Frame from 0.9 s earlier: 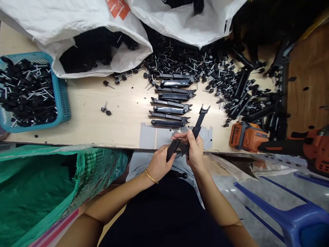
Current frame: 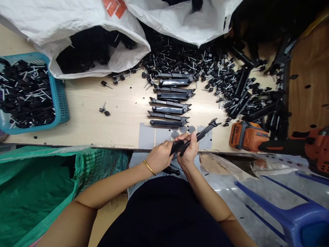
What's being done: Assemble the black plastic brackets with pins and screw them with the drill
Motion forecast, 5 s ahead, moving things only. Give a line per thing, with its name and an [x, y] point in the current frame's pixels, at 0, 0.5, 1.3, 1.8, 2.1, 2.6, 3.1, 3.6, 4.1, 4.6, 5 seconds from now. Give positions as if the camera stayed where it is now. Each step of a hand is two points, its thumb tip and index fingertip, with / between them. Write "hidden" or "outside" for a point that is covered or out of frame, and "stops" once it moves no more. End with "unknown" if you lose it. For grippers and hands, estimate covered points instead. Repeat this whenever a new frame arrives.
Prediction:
black hinged plastic bracket: [177, 146] [170, 136] [166, 133] [161, 133] [161, 133] [162, 133] [163, 133] [164, 132] [164, 132] [159, 138] [157, 137]
black forked bracket arm: [202, 134] [196, 137] [196, 137] [194, 137] [196, 135] [195, 134] [196, 135] [199, 137] [200, 135] [196, 142] [196, 141]
black-headed metal pin: hidden hidden hidden [211, 94] [183, 136] [186, 133] [181, 134] hidden hidden hidden hidden
black-headed metal pin: hidden hidden hidden [151, 79] [138, 89] [143, 127] [150, 133] [150, 133] [149, 133] hidden hidden
left hand: [172, 151]/[173, 147] [168, 139]/[172, 132] [173, 137]/[177, 133] [154, 82]/[152, 79] [142, 92]/[138, 87] [148, 129]/[144, 123] [149, 136]/[151, 130] [151, 137]/[152, 130] [154, 140]/[147, 126] [156, 144]/[144, 128] [157, 143]/[148, 128]
right hand: [195, 131]/[184, 139] [183, 147]/[185, 139] [209, 100]/[211, 91] [209, 98]/[210, 95] [187, 134]/[185, 131] [184, 134]/[181, 131] [179, 136]/[177, 132] [181, 145]/[180, 131] [184, 140]/[180, 131] [158, 139]/[146, 131] [160, 137]/[148, 130]

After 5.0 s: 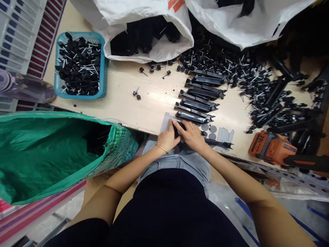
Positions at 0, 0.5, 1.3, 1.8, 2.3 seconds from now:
black hinged plastic bracket: [177, 130] [192, 139] [188, 152] [185, 148] [202, 137]
black forked bracket arm: [216, 143] [222, 143] [214, 120] [215, 121] [237, 120]
left hand: [177, 136]/[172, 120] [187, 137]/[187, 135] [196, 143]/[198, 155] [197, 136]/[196, 146] [197, 150]/[202, 127]
right hand: [182, 131]/[173, 121] [208, 151]/[204, 147] [206, 126]/[199, 137] [206, 124]/[197, 134] [226, 122]/[216, 126]

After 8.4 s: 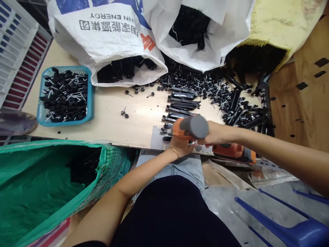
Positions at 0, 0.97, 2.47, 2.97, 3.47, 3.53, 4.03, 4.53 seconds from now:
black hinged plastic bracket: [170, 139] [179, 140] [179, 140] [181, 140] [181, 140] [183, 140] [175, 140] [176, 140]
orange cordless drill: [209, 136] [240, 101] [236, 137] [238, 143] [228, 151] [231, 152] [297, 146] [284, 143]
left hand: [194, 142]/[191, 130] [189, 100]/[187, 89] [183, 124]/[184, 111] [185, 127]/[187, 115] [183, 134]/[187, 121] [183, 134]/[187, 122] [188, 154]/[192, 144] [174, 133]/[183, 146]
right hand: [201, 143]/[196, 138] [221, 110]/[217, 106] [217, 143]/[212, 137] [222, 150]/[218, 144] [217, 156]/[210, 149] [218, 158]/[211, 149] [269, 139]/[267, 141] [258, 143]/[265, 141]

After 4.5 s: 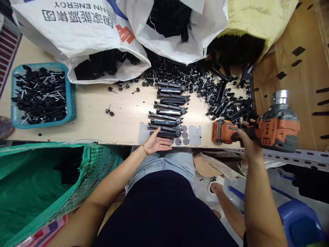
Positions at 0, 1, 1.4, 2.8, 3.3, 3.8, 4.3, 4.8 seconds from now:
black hinged plastic bracket: [164, 134] [167, 126] [158, 120] hidden hidden hidden hidden hidden
batch of assembled black brackets: [170, 107] [169, 106] [170, 110] [35, 181] hidden hidden hidden hidden
black plastic channel piece: hidden hidden hidden hidden hidden hidden [175, 21] [180, 25]
left hand: [160, 128]/[170, 140] [160, 118]/[171, 124] [162, 104]/[157, 109] [56, 185]/[54, 185] [120, 97]/[118, 94] [130, 60]/[118, 54] [130, 57]/[118, 41] [128, 56]/[117, 40]
right hand: [239, 133]/[246, 131] [176, 98]/[177, 93] [179, 107]/[178, 106] [24, 190]/[4, 177] [171, 100]/[171, 100] [181, 64]/[179, 61] [176, 36]/[179, 14] [183, 39]/[184, 23]

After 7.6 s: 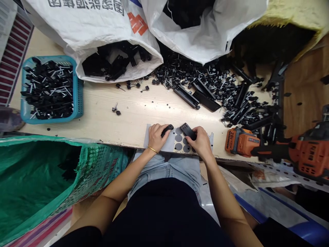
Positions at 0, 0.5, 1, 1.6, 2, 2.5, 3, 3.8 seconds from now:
short black plastic bracket piece: [167, 130] [163, 128] [164, 129] [170, 131] [171, 130] [173, 129] [172, 126] [165, 122]
black plastic channel piece: [188, 132] [192, 132] [197, 131] [182, 131] [180, 131] [180, 131] [180, 130] [176, 132]
left hand: [169, 129]/[168, 125] [166, 127]/[165, 124] [167, 129]/[166, 126] [173, 130]/[173, 127] [174, 130]/[173, 127] [174, 128]/[173, 127] [177, 129]/[177, 128] [165, 123]/[166, 120]
right hand: [188, 136]/[191, 132] [198, 135]/[196, 128] [196, 125]/[196, 116] [177, 132]/[178, 124] [177, 131]/[176, 122] [177, 132]/[176, 124] [178, 134]/[176, 124] [195, 113]/[193, 107]

